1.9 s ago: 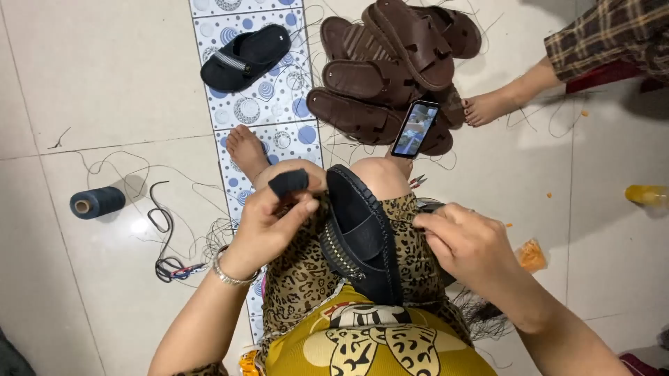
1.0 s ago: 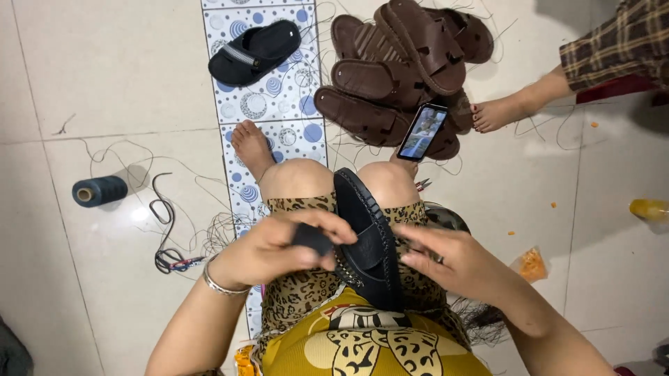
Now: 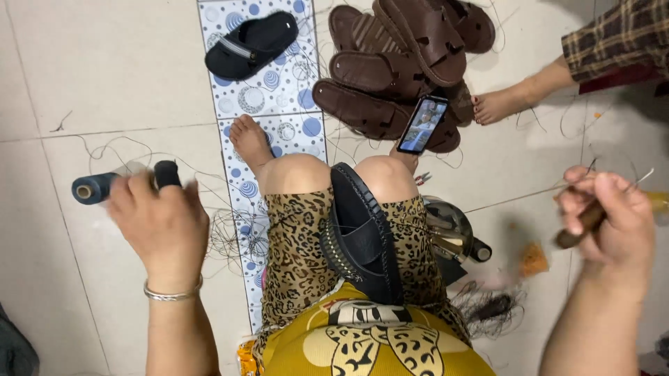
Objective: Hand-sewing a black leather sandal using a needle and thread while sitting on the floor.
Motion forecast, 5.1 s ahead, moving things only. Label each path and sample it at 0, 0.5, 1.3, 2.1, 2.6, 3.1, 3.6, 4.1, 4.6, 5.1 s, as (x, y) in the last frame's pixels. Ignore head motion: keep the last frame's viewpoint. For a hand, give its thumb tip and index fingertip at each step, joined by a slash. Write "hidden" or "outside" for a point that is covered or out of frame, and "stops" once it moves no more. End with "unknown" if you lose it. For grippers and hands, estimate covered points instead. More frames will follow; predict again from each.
black studded leather sandal: (363, 234) (367, 234) (362, 232) (360, 253) (360, 250) (359, 241) (369, 247) (358, 234) (362, 236) (359, 231)
wooden-handled stitching awl: (581, 222) (422, 248) (510, 198) (433, 238) (391, 230) (403, 248) (436, 243) (445, 231) (420, 231) (422, 232)
left hand: (191, 187)/(175, 192) (326, 246)/(331, 255) (203, 177)/(183, 173) (365, 230)/(358, 216) (367, 220)/(358, 212) (342, 274)/(339, 266) (357, 249)/(354, 246) (316, 202)/(304, 200) (353, 236)/(354, 217) (322, 215)/(303, 227)
right hand: (603, 180)/(585, 185) (404, 258)/(399, 226) (506, 206)/(501, 169) (451, 267)/(402, 235) (391, 241)/(393, 229) (407, 255)/(409, 241) (468, 283)/(421, 234) (455, 251)/(429, 219) (432, 249)/(397, 228) (434, 251)/(400, 231)

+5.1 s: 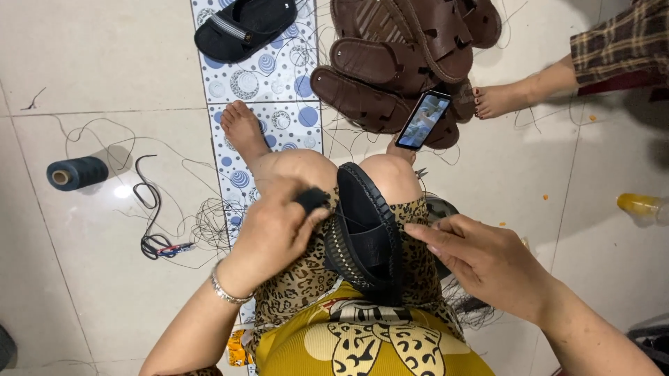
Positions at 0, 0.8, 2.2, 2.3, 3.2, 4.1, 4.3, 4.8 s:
wooden-handled stitching awl: (431, 234) hidden (471, 273) (450, 263) (636, 177) (525, 177) (430, 237) (438, 224)
dark sewing thread: hidden hidden (429, 262) (439, 256) (507, 212) (341, 183) (301, 176) (299, 173)
left hand: (328, 211)/(307, 222) (396, 263)/(370, 256) (331, 202)/(335, 183) (347, 217)/(350, 196) (315, 274)/(333, 274) (242, 145)/(243, 139) (372, 253)/(338, 257) (379, 254)/(351, 260)
right hand: (440, 253)/(409, 232) (395, 260)/(403, 230) (457, 296)/(448, 267) (416, 264)/(416, 258) (618, 169)/(632, 147) (523, 186)/(513, 157) (440, 252)/(407, 227) (455, 253)/(405, 219)

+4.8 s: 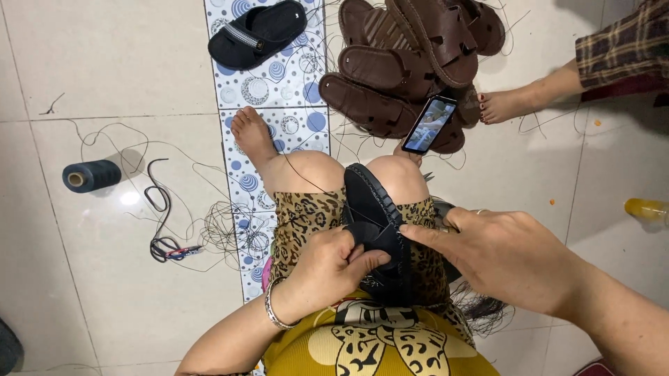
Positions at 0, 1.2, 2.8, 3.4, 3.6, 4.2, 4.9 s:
black studded leather sandal: (376, 233) (377, 237) (374, 232) (371, 235) (371, 235) (370, 231) (354, 219)
wooden-handled stitching awl: (441, 228) (414, 238) (509, 197) (457, 215) (504, 219) (446, 240) (415, 224)
dark sewing thread: (303, 178) (298, 181) hidden (408, 205) (317, 194) (264, 182) (246, 183)
left hand: (382, 258)/(355, 264) (357, 263)/(349, 257) (355, 219)/(344, 214) (286, 156)/(306, 180) (255, 169)/(267, 162) (366, 252)/(369, 244) (367, 289)/(365, 276)
right hand: (459, 258)/(408, 224) (414, 254)/(412, 232) (505, 192)/(515, 161) (448, 212)/(441, 251) (481, 196)/(474, 178) (469, 254)/(414, 226) (422, 229)/(412, 206)

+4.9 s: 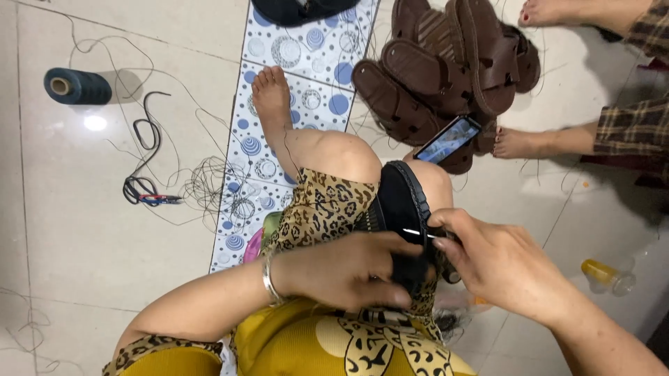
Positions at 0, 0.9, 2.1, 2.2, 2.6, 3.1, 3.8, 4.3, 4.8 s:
black studded leather sandal: (402, 225) (396, 242) (425, 241) (425, 241) (425, 241) (425, 241) (410, 231) (404, 242) (395, 237)
wooden-handled stitching awl: (441, 240) (520, 255) (632, 242) (611, 228) (486, 270) (541, 222) (429, 240) (445, 240) (499, 275)
dark sewing thread: (291, 157) (333, 151) (330, 174) (351, 188) (356, 177) (332, 157) (323, 162) (319, 156) (448, 250)
left hand: (399, 298)/(396, 284) (381, 194)/(391, 179) (303, 147)/(297, 158) (313, 145)/(325, 163) (307, 61)/(333, 110) (286, 130)/(289, 130) (402, 298)/(415, 288) (392, 234)/(403, 228) (363, 165)/(365, 146)
right hand: (446, 246)/(442, 222) (501, 264)/(492, 246) (645, 204)/(651, 200) (588, 214)/(601, 198) (464, 263)/(460, 276) (525, 242)/(535, 206) (450, 250)/(447, 240) (441, 247)/(445, 232) (476, 279)/(478, 275)

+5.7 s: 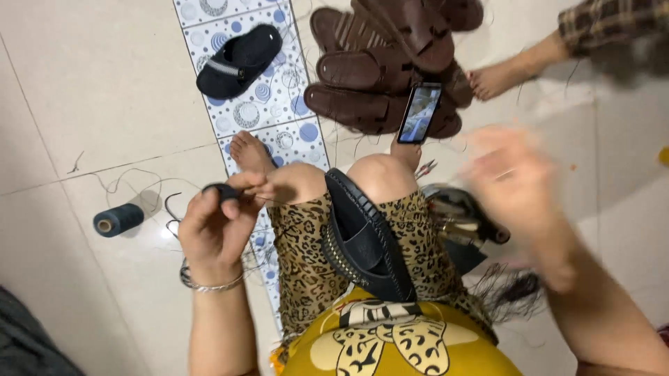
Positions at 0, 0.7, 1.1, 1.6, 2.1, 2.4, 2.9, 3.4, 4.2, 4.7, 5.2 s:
black studded leather sandal: (365, 238) (365, 238) (365, 236) (347, 234) (354, 242) (348, 228) (344, 222) (340, 226) (333, 237) (322, 237) (328, 238)
wooden-handled stitching awl: (504, 175) (439, 195) (409, 236) (394, 274) (420, 269) (421, 239) (417, 233) (378, 234) (397, 235) (452, 227) (437, 242)
dark sewing thread: (298, 204) (282, 212) hidden hidden hidden (246, 193) (246, 193) (240, 197) (328, 223) (391, 242) (353, 231)
left hand: (206, 193)/(233, 210) (206, 174)/(217, 192) (364, 231)/(340, 230) (360, 246)/(346, 251) (367, 267)/(358, 264) (369, 269)/(339, 282) (365, 264)/(353, 274) (341, 260)/(334, 264) (338, 249)/(340, 243) (313, 221)/(305, 220) (310, 242)/(310, 226)
right hand: (484, 166)/(484, 152) (429, 179)/(427, 186) (377, 245)/(374, 194) (362, 263)/(373, 230) (398, 265)/(400, 232) (421, 254)/(397, 223) (435, 248)/(390, 229) (383, 239)/(378, 229) (392, 236)/(391, 217) (444, 241)/(431, 229) (415, 246)/(413, 254)

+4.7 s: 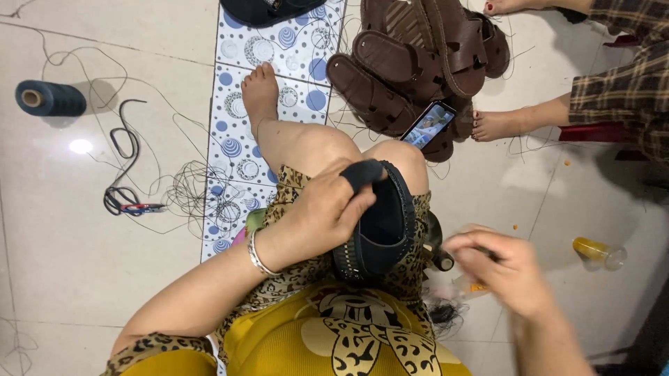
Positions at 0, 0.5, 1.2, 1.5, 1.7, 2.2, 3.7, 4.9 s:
wooden-handled stitching awl: (481, 252) (478, 263) (447, 232) (587, 233) (579, 245) (458, 237) (417, 234) (512, 273)
dark sewing thread: (420, 249) (383, 226) (381, 227) (298, 187) (300, 182) (305, 166) (392, 235) (417, 248)
left hand: (371, 204)/(365, 200) (358, 225)/(361, 208) (334, 243)/(314, 247) (276, 168)/(281, 163) (274, 154)/(295, 167) (236, 57)/(258, 83) (373, 232)/(363, 217) (360, 195)/(365, 166)
right hand: (467, 262)/(458, 247) (455, 261)/(448, 267) (442, 247)/(428, 230) (615, 199)/(617, 196) (584, 218)/(603, 204) (465, 222)/(463, 259) (418, 237)/(428, 229) (485, 271)/(478, 264)

